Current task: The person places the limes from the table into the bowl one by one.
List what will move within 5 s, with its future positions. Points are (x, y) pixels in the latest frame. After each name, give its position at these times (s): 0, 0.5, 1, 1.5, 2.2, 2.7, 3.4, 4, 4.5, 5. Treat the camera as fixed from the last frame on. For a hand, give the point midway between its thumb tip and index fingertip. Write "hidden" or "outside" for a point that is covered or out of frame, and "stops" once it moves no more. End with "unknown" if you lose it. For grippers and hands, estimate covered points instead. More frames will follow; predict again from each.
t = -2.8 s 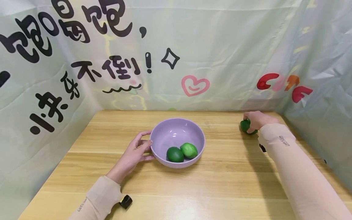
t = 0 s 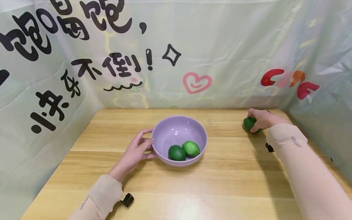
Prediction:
dark green lime: (252, 125) (249, 126) (243, 122) (233, 116) (219, 116) (211, 119) (202, 123) (197, 126) (193, 127) (191, 132)
right hand: (255, 126) (252, 127) (244, 122) (234, 118) (220, 118) (211, 121) (203, 125) (198, 129) (195, 130) (192, 134)

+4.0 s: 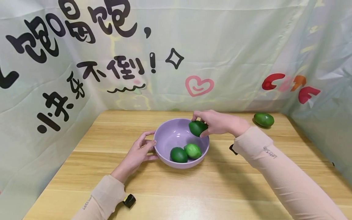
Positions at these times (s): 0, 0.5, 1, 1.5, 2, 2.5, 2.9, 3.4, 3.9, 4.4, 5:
dark green lime: (199, 128) (195, 129) (193, 134) (191, 136) (190, 137) stops
right hand: (200, 131) (197, 132) (194, 136) (192, 140) (192, 140) (191, 142) (190, 142) (193, 141) (194, 138) (203, 128) (220, 121)

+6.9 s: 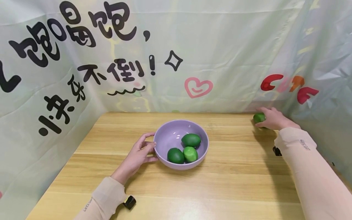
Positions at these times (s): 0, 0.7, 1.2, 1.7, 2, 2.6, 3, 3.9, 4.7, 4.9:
glossy olive-green lime: (261, 119) (260, 120) (262, 120) (262, 121) (262, 123) (262, 124) (262, 123) (263, 123) (253, 119) (250, 116)
right hand: (261, 118) (261, 120) (265, 120) (265, 121) (265, 122) (265, 122) (264, 121) (265, 120) (256, 116) (252, 114)

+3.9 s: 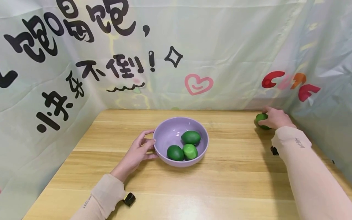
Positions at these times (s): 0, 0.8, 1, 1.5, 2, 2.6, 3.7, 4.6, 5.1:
glossy olive-green lime: (263, 121) (254, 117) (251, 114) (244, 111) (238, 109) (233, 107) (216, 107) (202, 110) (195, 113)
right hand: (266, 118) (257, 114) (253, 111) (246, 108) (240, 107) (234, 106) (218, 106) (204, 111) (197, 113)

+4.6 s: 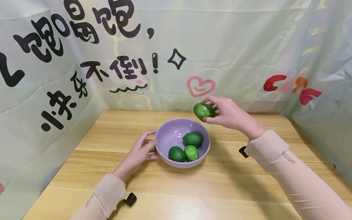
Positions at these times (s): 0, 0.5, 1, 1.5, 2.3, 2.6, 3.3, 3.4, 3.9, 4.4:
glossy olive-green lime: (204, 112) (197, 115) (192, 118) (186, 122) (179, 128) (177, 130) (175, 135) (174, 135) (173, 137) (173, 138)
right hand: (206, 112) (200, 115) (194, 118) (188, 123) (179, 129) (177, 131) (175, 136) (175, 137) (174, 139) (174, 140)

